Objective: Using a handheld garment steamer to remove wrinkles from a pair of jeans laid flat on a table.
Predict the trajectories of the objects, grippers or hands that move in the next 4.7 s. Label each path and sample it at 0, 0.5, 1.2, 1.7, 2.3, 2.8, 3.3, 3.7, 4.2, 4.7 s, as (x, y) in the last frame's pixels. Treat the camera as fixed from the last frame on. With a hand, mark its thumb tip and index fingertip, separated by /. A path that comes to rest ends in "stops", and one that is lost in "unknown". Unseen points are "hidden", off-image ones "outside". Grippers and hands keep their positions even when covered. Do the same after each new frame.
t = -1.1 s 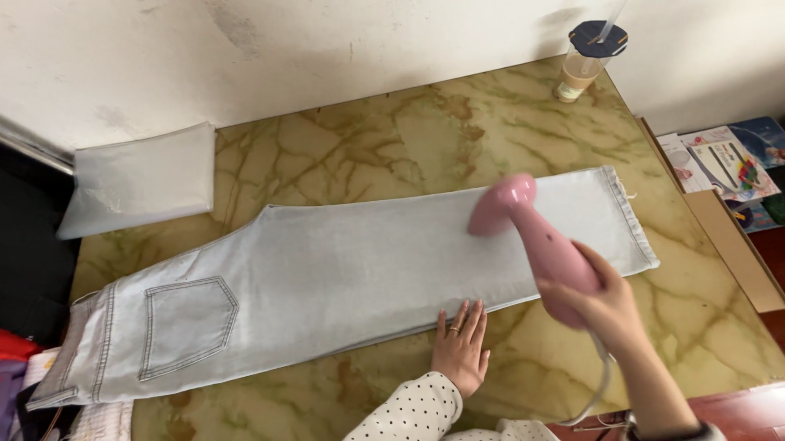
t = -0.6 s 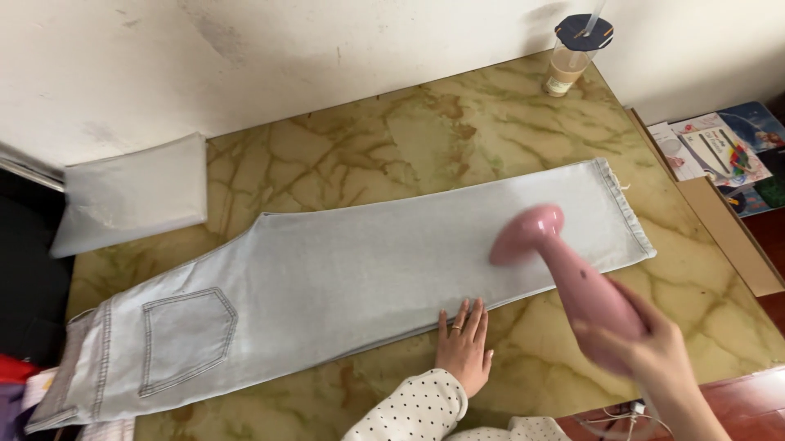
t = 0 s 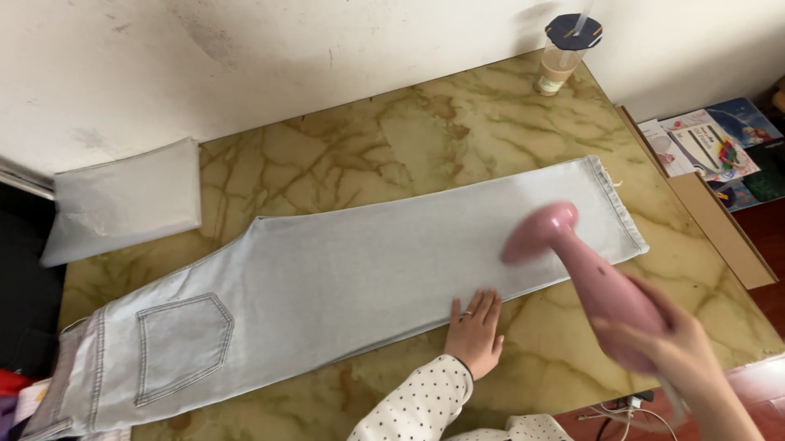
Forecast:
pink handheld garment steamer: (589, 277) (588, 246) (650, 320) (595, 203) (650, 257) (663, 248) (632, 198) (675, 256) (616, 223) (643, 277)
left hand: (502, 335)/(499, 297) (515, 339)/(518, 299) (531, 329)/(532, 289) (527, 335)/(529, 293) (523, 340)/(527, 297) (518, 341)/(522, 298) (523, 340)/(526, 296) (524, 338)/(526, 295) (499, 334)/(492, 295) (466, 340)/(457, 304)
right hand: (596, 324)/(619, 275) (590, 289)/(620, 250) (653, 377)/(685, 327) (591, 238)/(622, 207) (652, 303)/(682, 264) (665, 290)/(693, 250) (631, 235)/(662, 202) (677, 300)/(710, 257) (619, 258)/(646, 223) (647, 319)/(667, 274)

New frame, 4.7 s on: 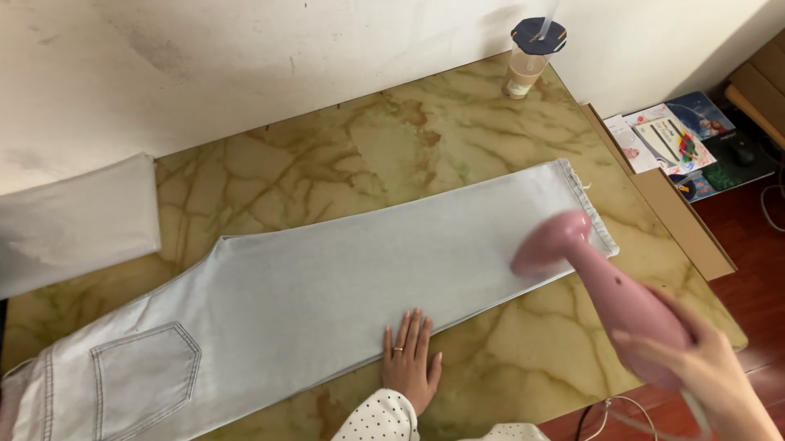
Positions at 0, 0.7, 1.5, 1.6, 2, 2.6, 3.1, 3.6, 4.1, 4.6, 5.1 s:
pink handheld garment steamer: (608, 289) (531, 228) (503, 228) (504, 230) (554, 330) (480, 240) (517, 306) (468, 243) (490, 350) (438, 297) (441, 308)
left hand: (441, 354)/(430, 318) (440, 348)/(430, 315) (443, 348)/(432, 314) (443, 348)/(432, 314) (442, 349)/(430, 315) (442, 347)/(431, 314) (442, 348)/(430, 315) (441, 348)/(431, 315) (420, 354)/(418, 321) (340, 365)/(328, 335) (329, 379)/(317, 349)
right hand: (613, 334)/(631, 284) (536, 270)/(559, 230) (505, 268)/(528, 229) (505, 272)/(528, 231) (559, 383)/(581, 325) (481, 282)/(506, 239) (516, 355)/(536, 301) (465, 287)/(493, 242) (537, 418)/(497, 350) (430, 346)/(464, 298) (429, 362)/(468, 312)

